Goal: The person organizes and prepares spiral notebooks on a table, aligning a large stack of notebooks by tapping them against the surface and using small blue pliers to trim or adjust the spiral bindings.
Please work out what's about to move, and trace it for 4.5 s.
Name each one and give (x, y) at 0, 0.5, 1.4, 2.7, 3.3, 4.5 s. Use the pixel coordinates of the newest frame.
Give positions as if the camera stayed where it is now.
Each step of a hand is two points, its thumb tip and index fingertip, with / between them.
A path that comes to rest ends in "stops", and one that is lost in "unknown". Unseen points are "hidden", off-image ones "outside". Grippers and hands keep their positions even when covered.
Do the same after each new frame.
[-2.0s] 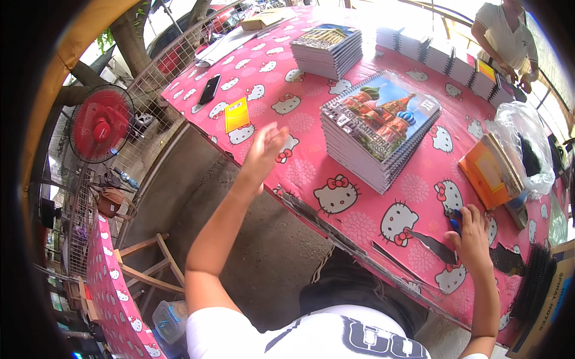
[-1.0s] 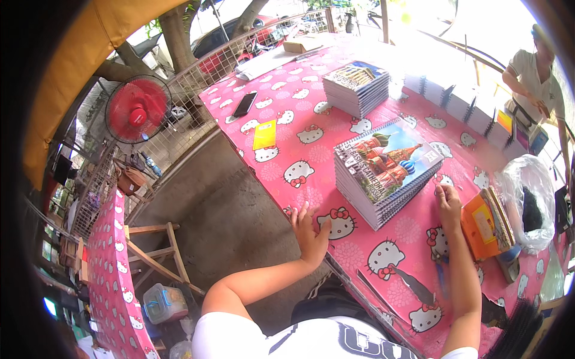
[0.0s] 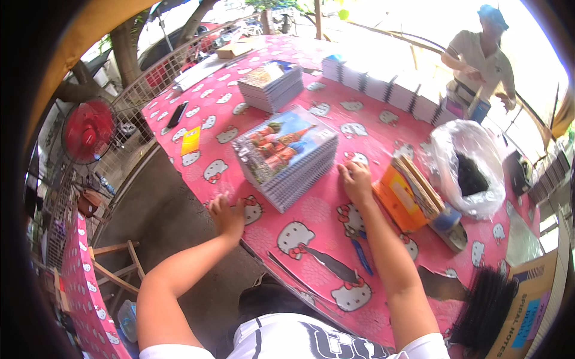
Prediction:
left hand: (242, 207)/(228, 197) (235, 206)/(222, 198) (234, 207)/(225, 199) (250, 216)/(235, 204) (252, 231)/(249, 211) (253, 84)/(261, 97)
right hand: (344, 169)/(348, 171) (333, 174)/(339, 178) (332, 176)/(339, 176) (344, 180)/(350, 178) (364, 181)/(373, 177) (288, 74)/(285, 86)

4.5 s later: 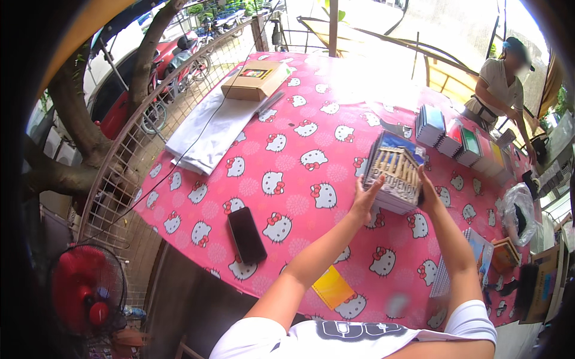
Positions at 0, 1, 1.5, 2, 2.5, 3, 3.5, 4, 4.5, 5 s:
stack of Parthenon spiral notebooks: (394, 172) (311, 100) (312, 98) (312, 98) (312, 98) (318, 98) (308, 106) stops
small blue-handled pliers: (487, 293) (487, 293) (487, 293) (487, 293) (489, 290) (525, 273) (378, 88) (343, 75) stops
left hand: (380, 178)/(360, 176) (296, 93)/(284, 108) (329, 138)/(302, 145) (397, 190)/(373, 181) (330, 174)/(314, 173) (303, 103)/(282, 92) (340, 87)/(330, 69) (334, 88)/(326, 74) stops
right hand: (422, 164)/(402, 168) (336, 90)/(337, 103) (503, 225)/(495, 234) (489, 288)/(499, 284) (480, 301)/(488, 294) (520, 275)/(527, 266) (379, 96)/(381, 89) (346, 79)/(348, 76) stops

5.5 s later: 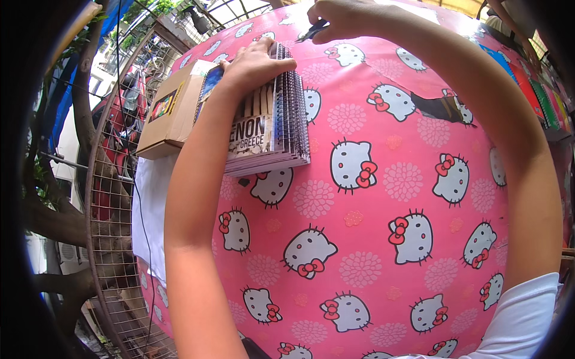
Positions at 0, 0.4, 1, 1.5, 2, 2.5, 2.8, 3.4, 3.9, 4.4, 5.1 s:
stack of Parthenon spiral notebooks: (259, 117) (259, 116) (258, 116) (256, 115) (257, 115) (258, 115) (259, 114) (257, 116) (258, 114) (258, 113) (240, 115)
small blue-handled pliers: (313, 31) (299, 42) (308, 37) (300, 48) (302, 50) (306, 45) (301, 47) (299, 48) (297, 51) (339, 78) (371, 120)
left hand: (290, 66)/(268, 39) (288, 68)/(267, 39) (287, 67)/(266, 39) (278, 50)/(266, 39) (265, 41)/(266, 42) (265, 41)/(265, 43) (267, 40)/(269, 43) (267, 43)/(264, 42) (264, 44)/(268, 45) (259, 28)/(255, 29) (190, 156)/(225, 132)
right hand: (311, 40)/(322, 31) (299, 45)/(321, 38) (304, 43)/(311, 32) (303, 50)/(322, 44) (306, 52)/(319, 45) (305, 54)/(315, 41) (302, 54)/(307, 44) (306, 50)/(307, 36) (300, 53)/(299, 39) (307, 72)/(325, 80) (278, 93)/(263, 121)

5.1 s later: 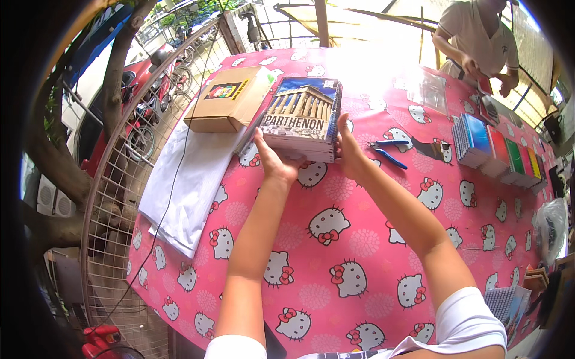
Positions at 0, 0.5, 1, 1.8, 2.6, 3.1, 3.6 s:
stack of St. Basil's Cathedral spiral notebooks: (508, 310) (508, 310) (508, 310) (497, 325) outside (264, 28) (292, 77)
left hand: (255, 132)/(281, 126) (282, 169)/(283, 167) (476, 325)/(459, 300) (488, 319)/(489, 316) (390, 357)/(400, 336) (200, 106)/(249, 51) (293, 62)/(277, 105)
right hand: (342, 112)/(314, 128) (446, 196)/(451, 161) (521, 315)/(497, 316) (521, 307)/(500, 302) (474, 344)/(449, 325) (401, 112)/(418, 64) (332, 66)/(340, 69)

